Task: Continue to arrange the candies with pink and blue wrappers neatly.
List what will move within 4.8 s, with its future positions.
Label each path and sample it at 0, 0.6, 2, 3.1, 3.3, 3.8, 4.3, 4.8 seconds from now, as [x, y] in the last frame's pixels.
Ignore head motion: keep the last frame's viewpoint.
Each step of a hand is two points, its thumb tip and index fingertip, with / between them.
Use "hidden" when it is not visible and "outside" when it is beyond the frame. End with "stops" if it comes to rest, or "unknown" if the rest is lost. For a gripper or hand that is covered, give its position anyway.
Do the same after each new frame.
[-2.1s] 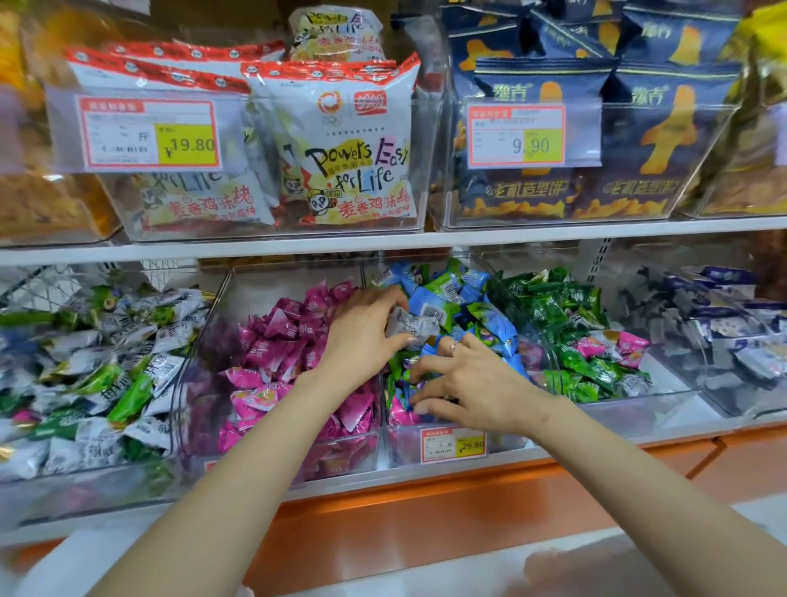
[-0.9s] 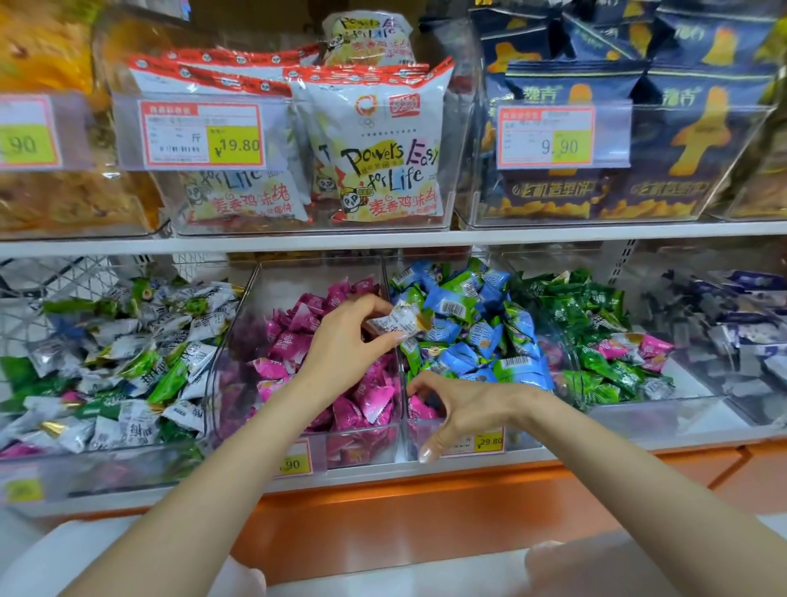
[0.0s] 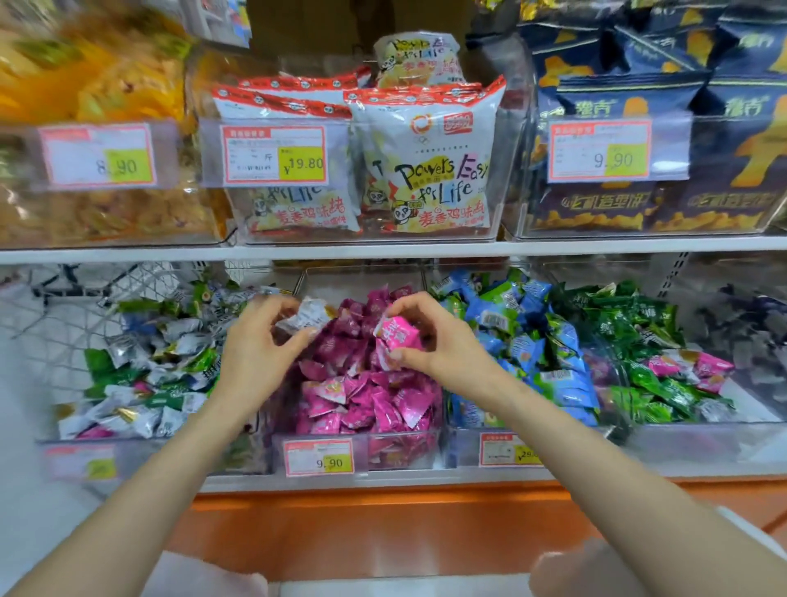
pink-wrapped candy: [397, 335] [362, 367] hidden hidden hidden hidden hidden hidden
left hand: [316, 324]/[303, 306] [224, 323]/[212, 325] [451, 346]/[442, 325] [467, 312]/[459, 285] [459, 295]/[449, 267] [453, 283]/[436, 267] [450, 306]/[446, 285] [462, 267]/[442, 262]
right hand: [388, 356]/[387, 320] [369, 349]/[354, 328] [466, 392]/[461, 361] [497, 379]/[511, 374] [491, 370]/[516, 375] [500, 373]/[529, 367] [492, 376]/[471, 335] [513, 372]/[492, 363]

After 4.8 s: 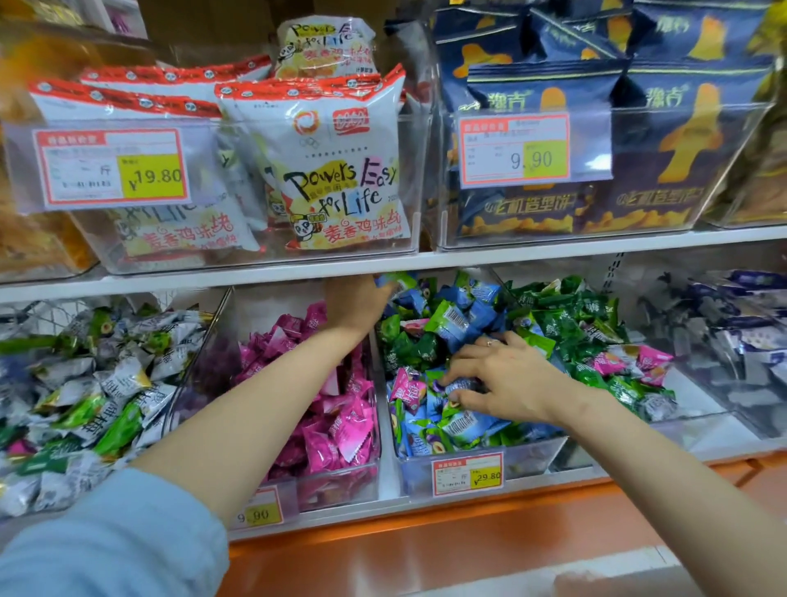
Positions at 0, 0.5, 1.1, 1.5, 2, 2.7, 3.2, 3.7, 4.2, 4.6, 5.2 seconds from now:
pink-wrapped candy: [414, 326] [414, 326] [419, 326] [416, 305] [391, 300] [370, 310] [323, 341] hidden hidden hidden hidden
pink-wrapped candy: [407, 388] [407, 388] [407, 388] [407, 388] [401, 387] [390, 321] hidden hidden hidden hidden hidden
green-wrapped candy: hidden hidden hidden hidden hidden hidden hidden hidden [418, 347] [403, 304] [465, 319]
dark green candy with white lettering: hidden hidden hidden hidden hidden hidden hidden hidden [437, 365] [437, 325] [471, 342]
left hand: [398, 276]/[378, 271] [414, 327]/[410, 314] [412, 305]/[409, 306] [403, 285]/[404, 295] [369, 290]/[374, 297] [400, 329]/[383, 297] [332, 347]/[328, 330] [405, 347]/[414, 332] [410, 334]/[406, 331] [396, 297]/[388, 298] [446, 297]/[455, 307]
right hand: [452, 392]/[436, 377] [440, 389]/[427, 357] [432, 383]/[427, 355] [408, 384]/[413, 361] [406, 377]/[408, 370] [420, 332]/[413, 321] [415, 355]/[412, 334] [441, 345]/[437, 345] [428, 374]/[427, 349] [438, 338]/[441, 298] [466, 353]/[477, 319]

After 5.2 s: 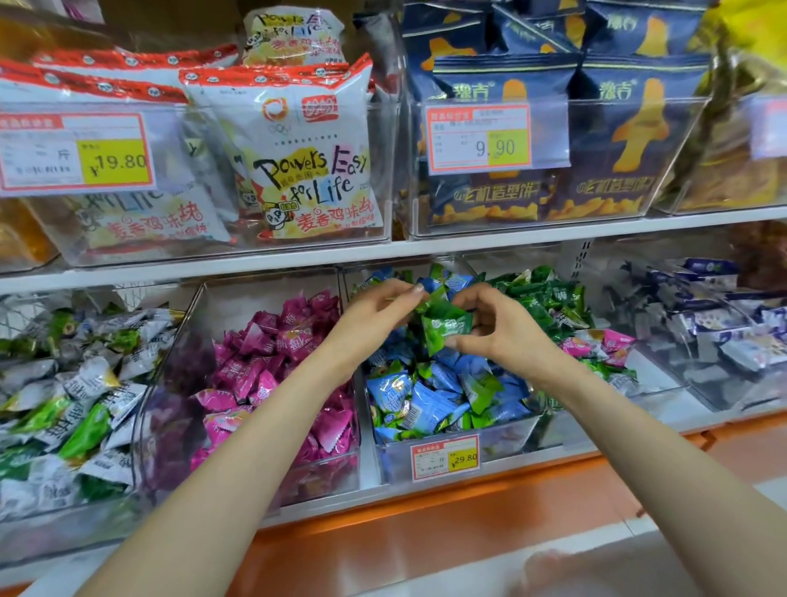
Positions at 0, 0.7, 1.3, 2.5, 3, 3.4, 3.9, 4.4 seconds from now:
dark green candy with white lettering: hidden hidden hidden hidden hidden hidden [401, 320] [475, 287]
left hand: [420, 286]/[429, 296] [402, 336]/[401, 323] [384, 330]/[386, 321] [368, 311]/[382, 309] [422, 350]/[422, 338] [427, 334]/[426, 334] [381, 308]/[380, 311] [423, 306]/[422, 293]
right hand: [441, 341]/[451, 307] [462, 333]/[454, 301] [424, 407]/[419, 365] [445, 326]/[433, 299] [458, 312]/[452, 288] [463, 313]/[456, 288] [455, 318]/[447, 285] [472, 292]/[480, 274]

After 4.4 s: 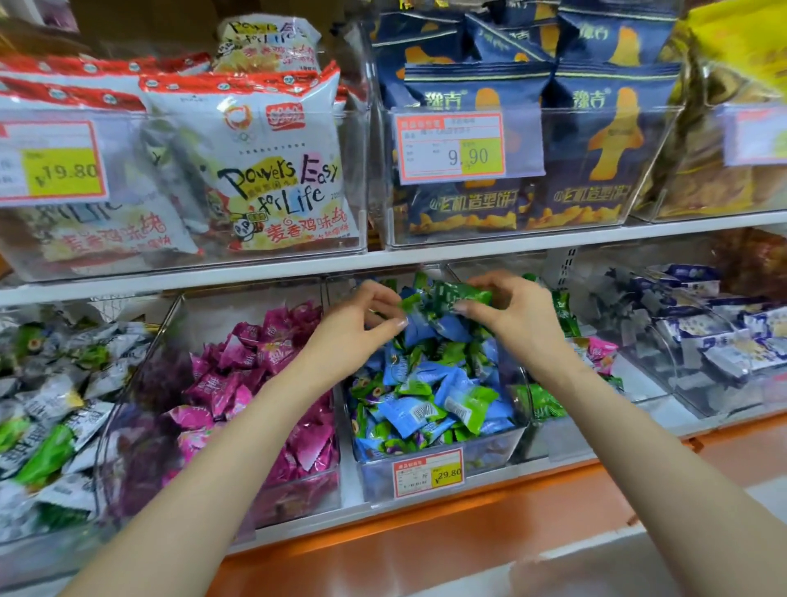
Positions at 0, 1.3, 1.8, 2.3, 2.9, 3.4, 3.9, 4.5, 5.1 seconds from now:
dark green candy with white lettering: hidden hidden [435, 326] [550, 304] hidden hidden hidden hidden hidden
left hand: [404, 316]/[403, 304] [411, 355]/[427, 326] [416, 319]/[409, 318] [405, 334]/[406, 330] [440, 340]/[446, 323] [373, 323]/[410, 332] [447, 419]/[476, 369] [408, 349]/[418, 317] [420, 375]/[423, 336]
right hand: [454, 301]/[462, 283] [457, 338]/[445, 312] [421, 344]/[428, 302] [538, 311]/[542, 286] [498, 327]/[493, 309] [474, 343]/[453, 342] [494, 338]/[487, 330] [466, 393]/[458, 355] [463, 371]/[468, 363]

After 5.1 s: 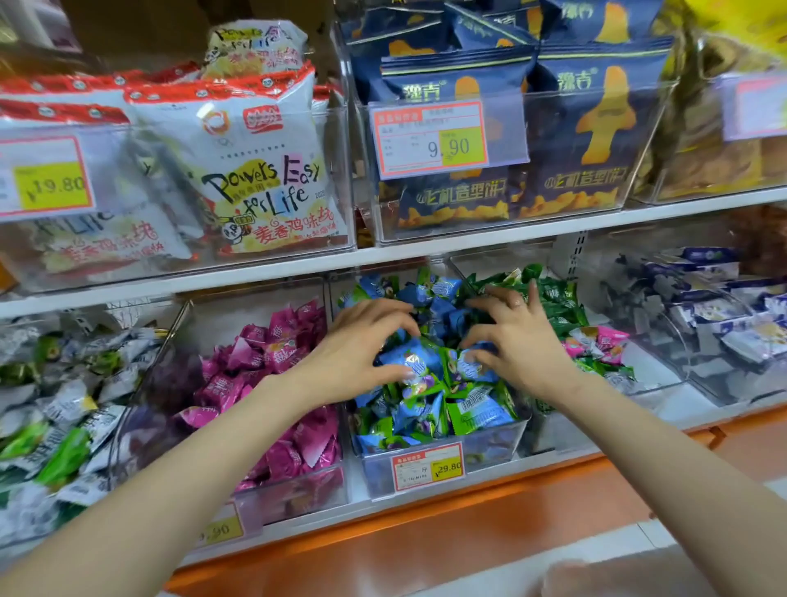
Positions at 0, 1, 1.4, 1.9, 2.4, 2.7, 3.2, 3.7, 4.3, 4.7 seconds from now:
left hand: [420, 370]/[423, 331] [412, 403]/[419, 342] [442, 406]/[431, 299] [431, 385]/[438, 298] [439, 419]/[468, 382] [442, 415]/[441, 387] [432, 404]/[420, 385] [451, 416]/[445, 398] [438, 400]/[464, 368] [433, 396]/[459, 358]
right hand: [466, 365]/[471, 357] [474, 389]/[472, 362] [463, 367]/[473, 347] [466, 419]/[467, 342] [455, 369]/[466, 300] [464, 355]/[461, 294] [466, 405]/[455, 314] [462, 368]/[462, 296] [469, 359]/[464, 296] [471, 391]/[455, 391]

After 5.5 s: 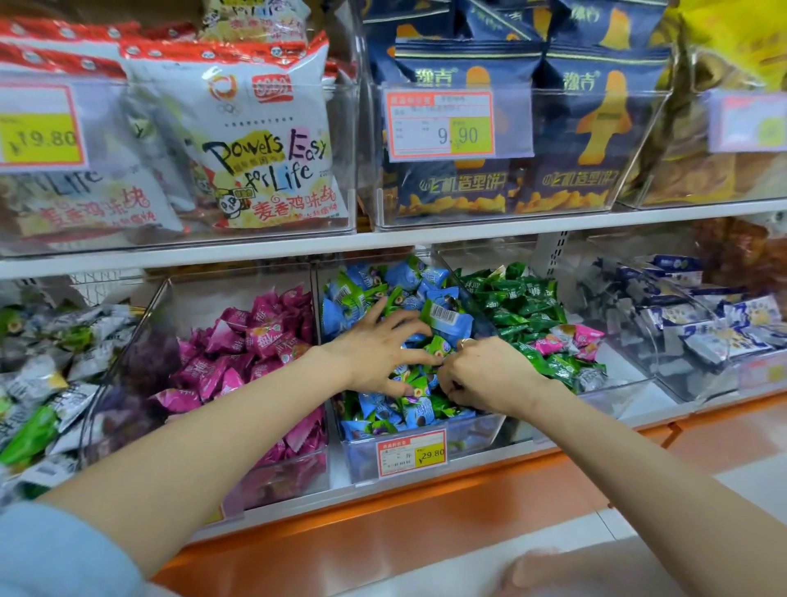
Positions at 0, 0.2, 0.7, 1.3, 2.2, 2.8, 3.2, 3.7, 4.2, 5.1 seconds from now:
bright green candy: hidden hidden [521, 328] [528, 358] hidden hidden hidden hidden hidden hidden
left hand: [418, 386]/[446, 351] [419, 387]/[446, 350] [421, 387]/[449, 351] [421, 388]/[450, 354] [446, 374]/[461, 336] [418, 382]/[409, 378] [456, 385]/[467, 344] [416, 384]/[422, 359] [439, 368]/[438, 285] [416, 294]/[423, 263]
right hand: [453, 382]/[456, 392] [455, 385]/[454, 387] [547, 330]/[551, 329] [581, 349]/[579, 343] [506, 335]/[490, 331] [498, 332]/[486, 330] [488, 333]/[482, 328] [476, 349]/[469, 325] [472, 355]/[467, 322] [472, 353]/[467, 316]

